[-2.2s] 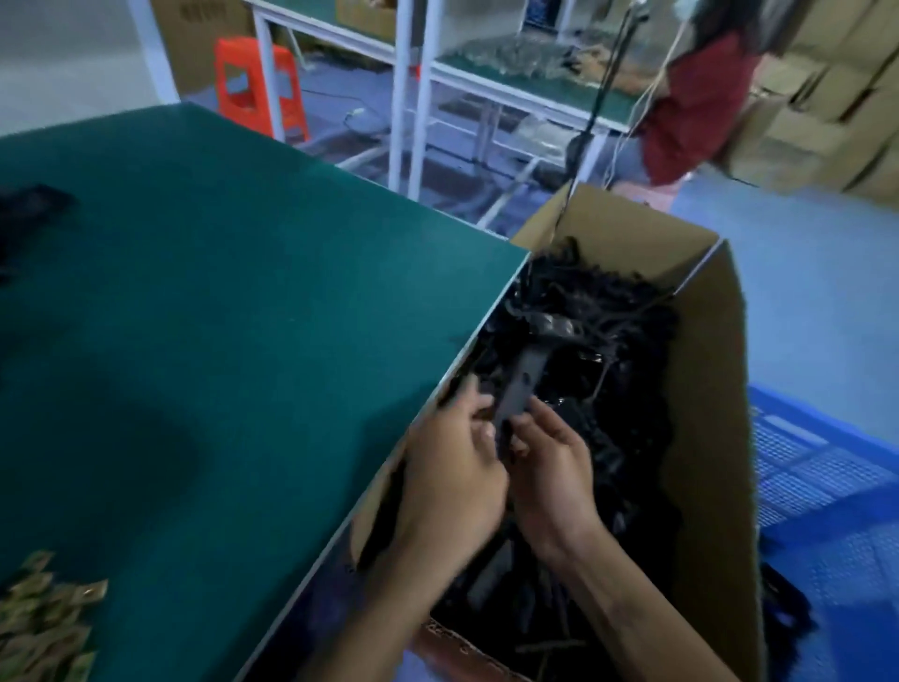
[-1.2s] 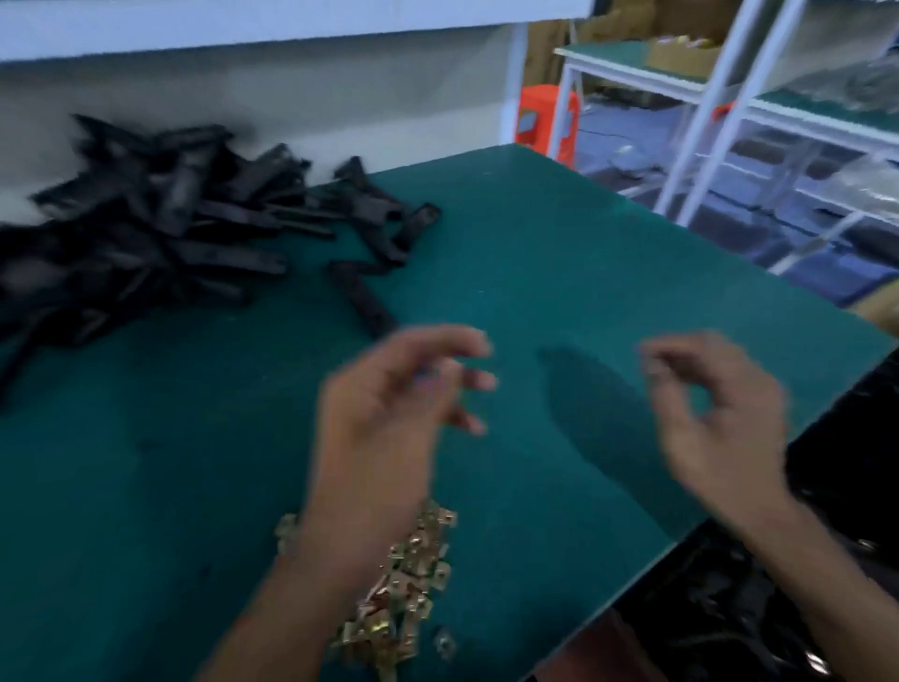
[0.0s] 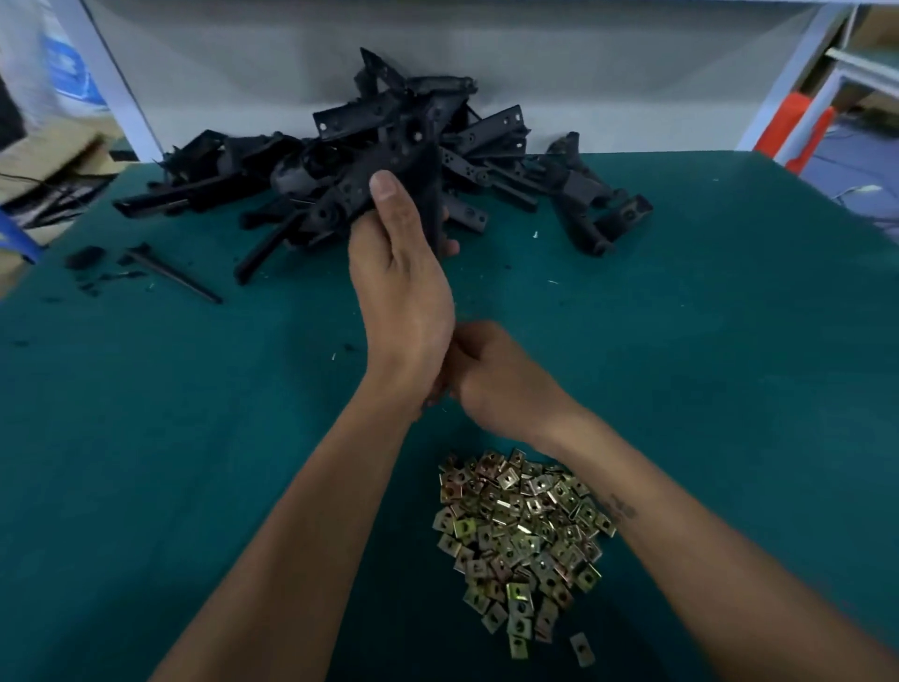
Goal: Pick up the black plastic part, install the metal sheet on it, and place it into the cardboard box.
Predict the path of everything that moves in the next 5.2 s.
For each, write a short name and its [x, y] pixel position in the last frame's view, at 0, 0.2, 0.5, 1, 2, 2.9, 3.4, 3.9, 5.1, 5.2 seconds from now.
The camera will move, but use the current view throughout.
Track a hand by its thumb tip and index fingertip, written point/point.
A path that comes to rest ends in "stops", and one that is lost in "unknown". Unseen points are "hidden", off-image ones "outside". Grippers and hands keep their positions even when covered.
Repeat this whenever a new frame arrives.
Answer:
black plastic bracket: [426, 211] [448, 208] [435, 309] [438, 316] [443, 317] [441, 320] [442, 320] [441, 322] [438, 315] [438, 314]
small brass metal clip: hidden hidden hidden [486, 454] [499, 304] [482, 311] [478, 317] [471, 336] [470, 321] [468, 320]
left hand: [385, 172]/[444, 217] [457, 206]/[440, 286] [452, 299]/[417, 351] [446, 309]/[424, 339] [452, 320]/[417, 345] [455, 321]/[419, 346] [453, 320]/[419, 345] [427, 332]/[410, 353] [448, 318]/[423, 338] [448, 317]/[420, 340]
right hand: [427, 334]/[423, 392] [478, 363]/[474, 380] [518, 449]/[502, 432] [490, 454]/[480, 452] [503, 296]/[493, 293] [489, 313]/[488, 303] [482, 321]/[486, 309] [494, 302]/[473, 324] [532, 427]/[528, 440] [547, 414]/[540, 430]

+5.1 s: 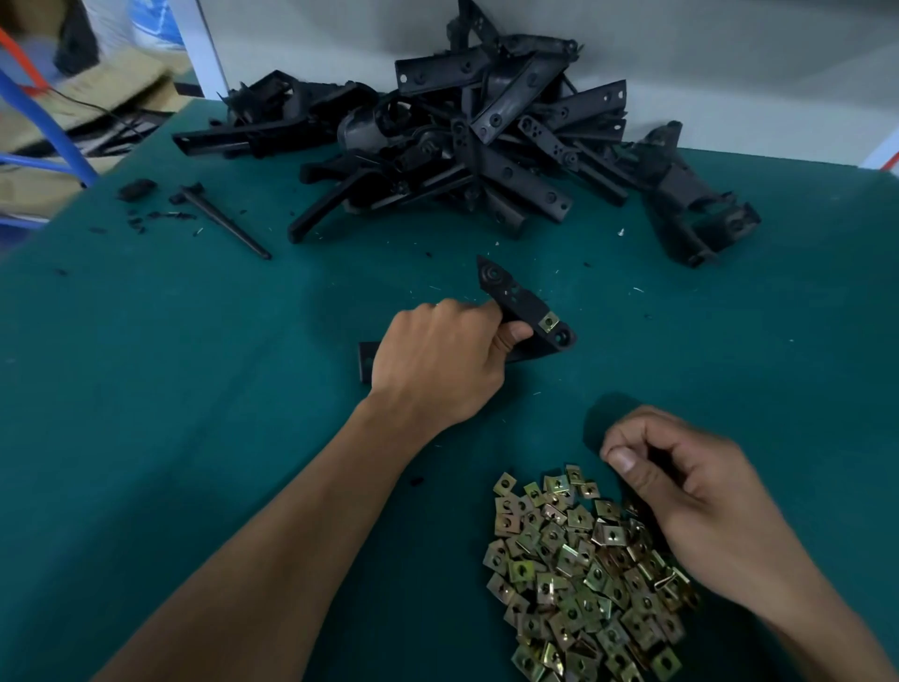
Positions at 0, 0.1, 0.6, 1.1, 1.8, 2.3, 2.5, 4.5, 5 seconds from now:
black plastic bracket: [510, 309] [511, 308] [509, 305] [515, 307] [532, 325] [530, 323] [531, 322] outside hidden
small brass metal clip: [549, 322] [548, 321] [547, 319] [553, 325] [566, 353] [565, 354] [566, 353] hidden hidden
small brass metal clip: hidden hidden hidden [598, 377] [568, 335] [545, 305] [545, 298] hidden hidden
left hand: [526, 315]/[487, 333] [527, 315]/[485, 335] [526, 312]/[485, 335] [528, 312]/[483, 345] [541, 334]/[492, 356] [535, 332]/[491, 356] [544, 329]/[495, 351] outside [487, 303]/[516, 318]
right hand: [608, 459]/[606, 477] [627, 448]/[620, 467] [617, 426]/[600, 461] [611, 386]/[596, 375] [551, 303]/[562, 298] [554, 300]/[556, 306] [549, 299]/[565, 296] outside outside/[898, 340]

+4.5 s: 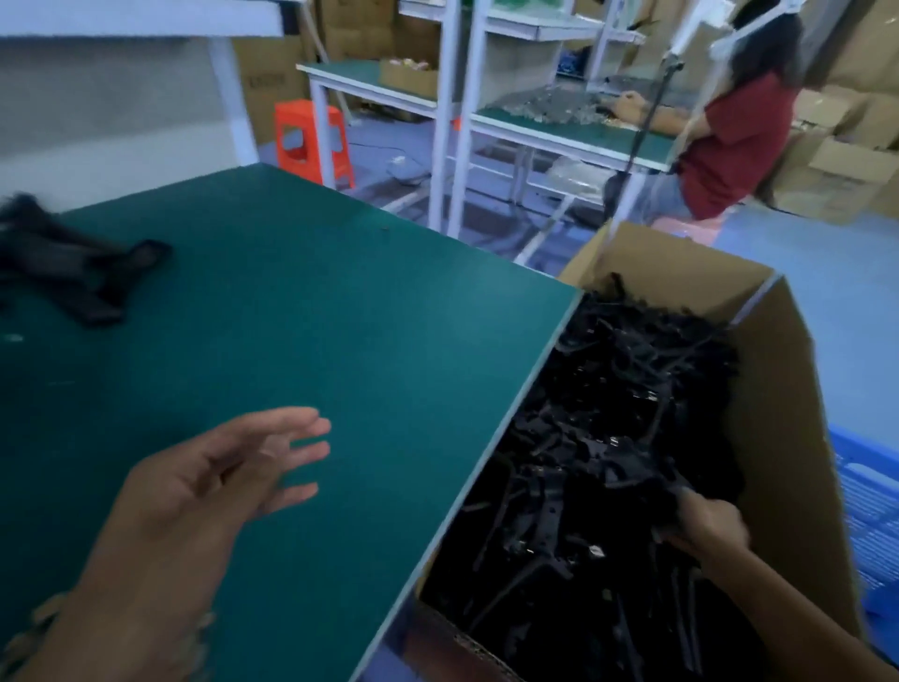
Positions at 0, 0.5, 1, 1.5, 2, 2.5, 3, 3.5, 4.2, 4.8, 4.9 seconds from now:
black plastic bracket: [51, 272] [51, 272] outside outside outside outside outside outside outside outside outside
small brass metal clip: [39, 607] [39, 607] [39, 607] [39, 607] [39, 607] [39, 607] outside outside outside outside outside
left hand: [283, 450]/[311, 424] outside outside outside outside outside outside outside outside outside outside
right hand: [667, 494]/[665, 520] [208, 307]/[220, 307] outside/[18, 269] outside [22, 632]/[1, 634] [38, 621]/outside outside outside outside outside outside

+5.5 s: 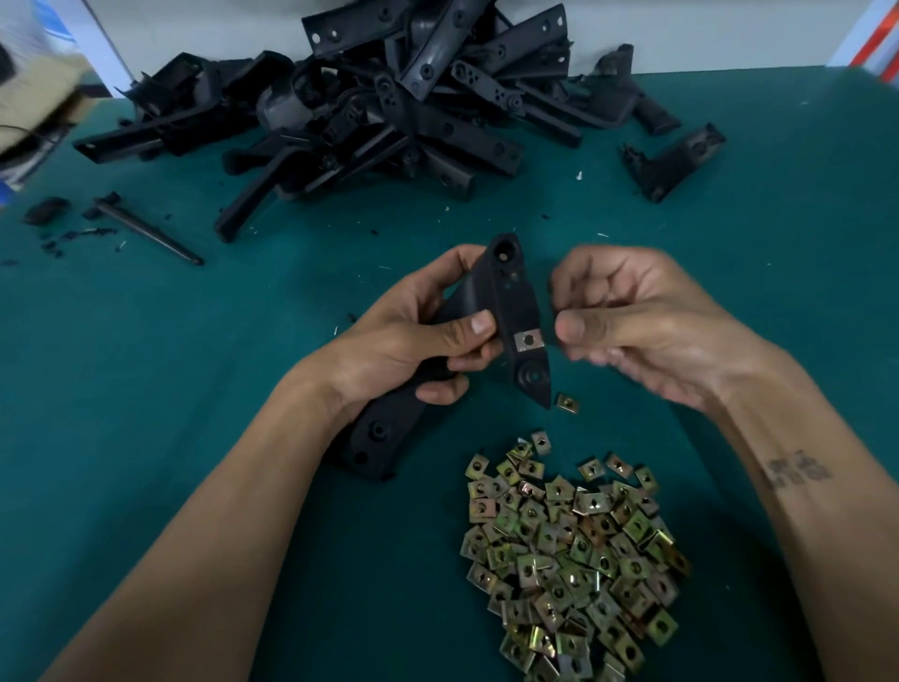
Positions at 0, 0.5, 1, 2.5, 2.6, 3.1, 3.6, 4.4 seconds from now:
black plastic bracket: [442, 359] [434, 348] [443, 352] [351, 312] [365, 313] [422, 350] [425, 357] [418, 345]
small brass metal clip: [528, 340] [523, 325] [531, 332] [380, 200] [402, 207] [514, 324] [519, 335] [502, 309]
small brass metal clip: [566, 404] [550, 336] [535, 271] [481, 291] [481, 291] [523, 261] [525, 261] [477, 256]
left hand: [496, 329]/[509, 286] [485, 292]/[493, 282] [493, 299]/[503, 297] [370, 220]/[389, 239] [377, 222]/[398, 239] [477, 284]/[482, 300] [487, 297]/[486, 310] [459, 274]/[474, 287]
right hand: [549, 342]/[548, 313] [553, 347]/[559, 352] [542, 272]/[530, 267] [496, 319]/[492, 271] [483, 310]/[483, 272] [530, 271]/[526, 253] [536, 267]/[551, 252] [578, 228]/[494, 264]

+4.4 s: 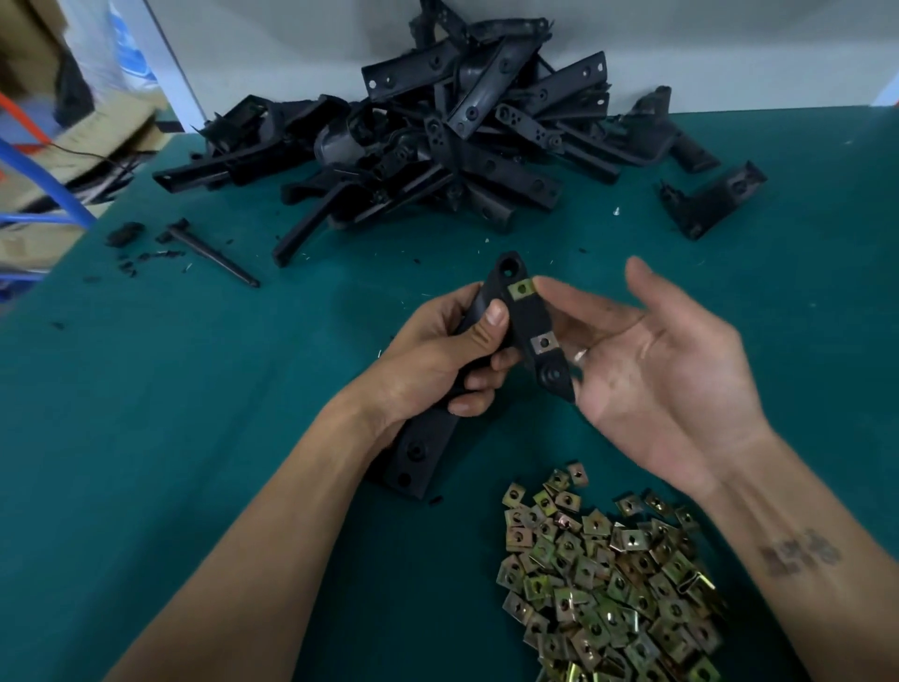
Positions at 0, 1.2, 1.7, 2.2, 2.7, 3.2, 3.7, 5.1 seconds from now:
black plastic bracket: [461, 373] outside hidden hidden hidden hidden hidden hidden
black plastic bracket: [714, 201] [714, 201] [714, 201] [714, 201] [706, 193] [507, 194] [474, 277] [508, 309]
small brass metal clip: [576, 474] [576, 474] [576, 474] [576, 474] [576, 474] [576, 474] [576, 474] [568, 315]
left hand: [503, 307]/[516, 319] outside unknown
right hand: [623, 268]/[539, 299] outside outside [754, 288]/[754, 267] [726, 210]/[728, 181] [541, 227]/[530, 253] [572, 486]/[556, 448] [576, 299]/[569, 315]

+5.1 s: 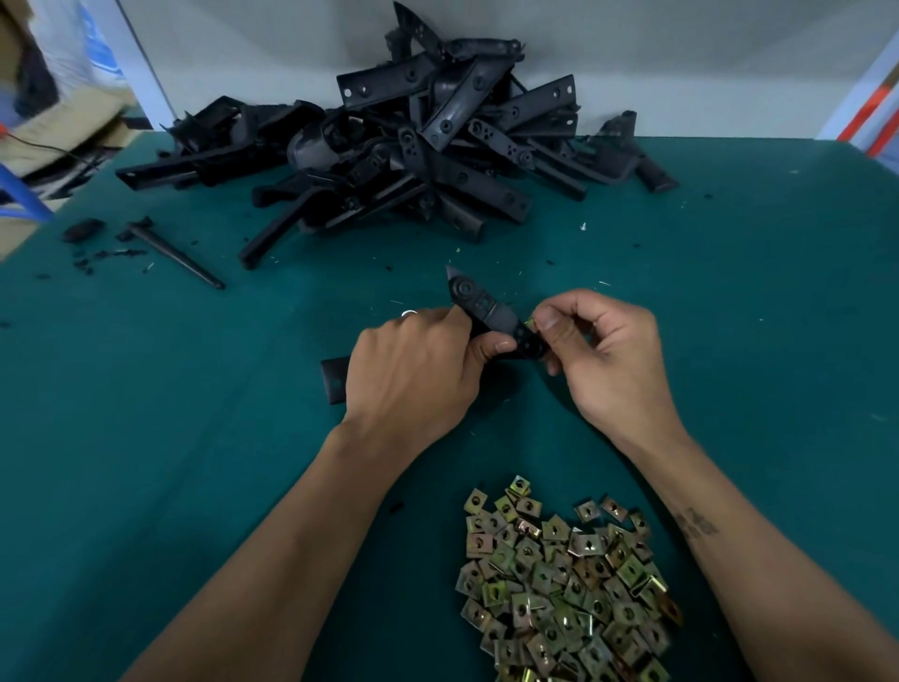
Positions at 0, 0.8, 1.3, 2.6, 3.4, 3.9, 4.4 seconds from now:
black plastic bracket: [475, 318] [479, 320] [468, 317] [464, 301] [498, 326] [505, 334] [514, 338]
small brass metal clip: [532, 325] [527, 331] [507, 332] [503, 312] [534, 356] [543, 361] [545, 370]
small brass metal clip: hidden hidden hidden [553, 391] [528, 316] [528, 311] [525, 321]
left hand: [512, 327]/[452, 349] [510, 325]/[454, 349] [491, 322]/[448, 350] [475, 305]/[438, 346] [514, 338]/[469, 360] [527, 348]/[471, 364] [530, 352]/[474, 368]
right hand: [539, 309]/[532, 324] [533, 315]/[526, 332] [555, 299]/[504, 334] [559, 392]/[556, 392] [534, 327]/[535, 302] [537, 312]/[530, 297] [528, 310]/[532, 299]

